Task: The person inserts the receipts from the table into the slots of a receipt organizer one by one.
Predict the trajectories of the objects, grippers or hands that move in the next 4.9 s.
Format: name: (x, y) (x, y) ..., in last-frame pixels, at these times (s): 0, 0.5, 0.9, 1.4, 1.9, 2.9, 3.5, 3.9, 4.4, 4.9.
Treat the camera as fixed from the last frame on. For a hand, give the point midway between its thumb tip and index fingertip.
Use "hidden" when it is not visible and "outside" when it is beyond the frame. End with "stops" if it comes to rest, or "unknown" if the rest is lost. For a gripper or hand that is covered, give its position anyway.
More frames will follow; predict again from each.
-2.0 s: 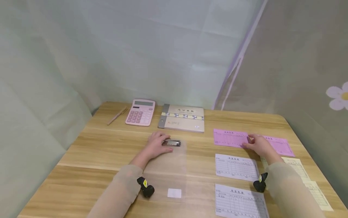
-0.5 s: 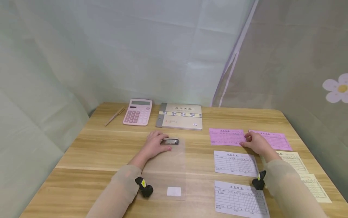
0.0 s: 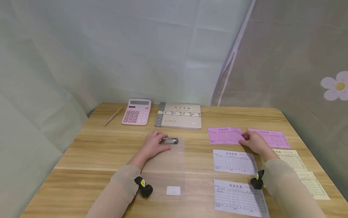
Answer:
pink paper receipt: (226, 136) (224, 135) (224, 137) (225, 136) (225, 135) (220, 133) (201, 146) (187, 155) (190, 156) (185, 157)
right hand: (235, 139) (234, 137) (234, 136) (235, 131) (235, 131) (231, 127) (210, 140) (196, 151) (200, 153) (194, 156)

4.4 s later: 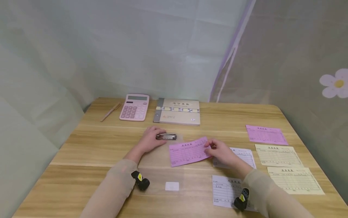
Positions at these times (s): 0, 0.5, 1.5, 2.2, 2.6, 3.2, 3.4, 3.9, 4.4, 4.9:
pink paper receipt: (189, 152) (184, 154) (169, 155) (163, 155) (164, 154) (165, 152) (165, 152) (166, 147) stops
transparent clipboard with metal clip: (162, 163) (162, 164) (164, 170) (166, 170) (166, 169) (167, 168) (167, 167) (167, 164) stops
right hand: (199, 150) (193, 153) (177, 155) (171, 150) (172, 151) (174, 149) (174, 148) (175, 145) stops

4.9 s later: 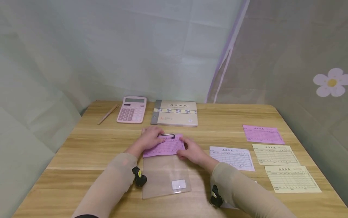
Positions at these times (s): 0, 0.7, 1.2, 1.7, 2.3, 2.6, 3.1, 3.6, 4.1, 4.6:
right hand: (172, 145) (173, 145) (177, 147) (200, 146) (227, 147) (234, 150) (237, 153) (236, 153) (234, 150) (233, 147)

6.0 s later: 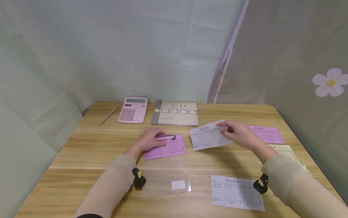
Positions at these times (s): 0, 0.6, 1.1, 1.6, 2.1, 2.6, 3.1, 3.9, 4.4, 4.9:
white paper receipt: (210, 136) (199, 139) (184, 152) (175, 155) (166, 154) (165, 153) (165, 153) (163, 151) (164, 148) (164, 148)
right hand: (214, 129) (204, 131) (189, 143) (181, 148) (173, 147) (171, 146) stops

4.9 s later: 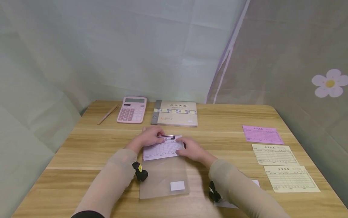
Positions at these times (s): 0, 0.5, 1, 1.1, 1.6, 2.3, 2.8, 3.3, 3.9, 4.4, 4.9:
white paper receipt: (225, 203) (225, 203) (225, 203) (225, 203) (225, 203) (225, 203) (225, 203) (239, 194) (234, 184) (230, 179) (225, 171)
right hand: (169, 146) (169, 147) (168, 147) (169, 147) (179, 146) (210, 157) (225, 168) (230, 172) (228, 171) (230, 171) (224, 166)

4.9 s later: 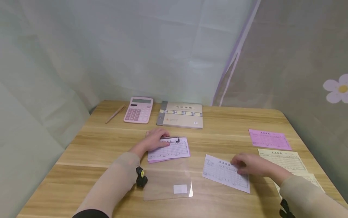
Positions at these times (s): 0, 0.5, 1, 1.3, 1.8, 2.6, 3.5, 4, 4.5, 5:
white paper receipt: (227, 173) (227, 173) (227, 173) (221, 166) (217, 158) (189, 156) (176, 159) (177, 161) (176, 159) (174, 157)
transparent clipboard with metal clip: (168, 168) (168, 168) (168, 168) (168, 168) (168, 168) (168, 168) (168, 168) (170, 179) (172, 177) (172, 175)
right hand: (229, 170) (233, 171) (232, 166) (228, 158) (222, 149) (194, 147) (183, 150) (181, 151) (180, 151) (177, 150)

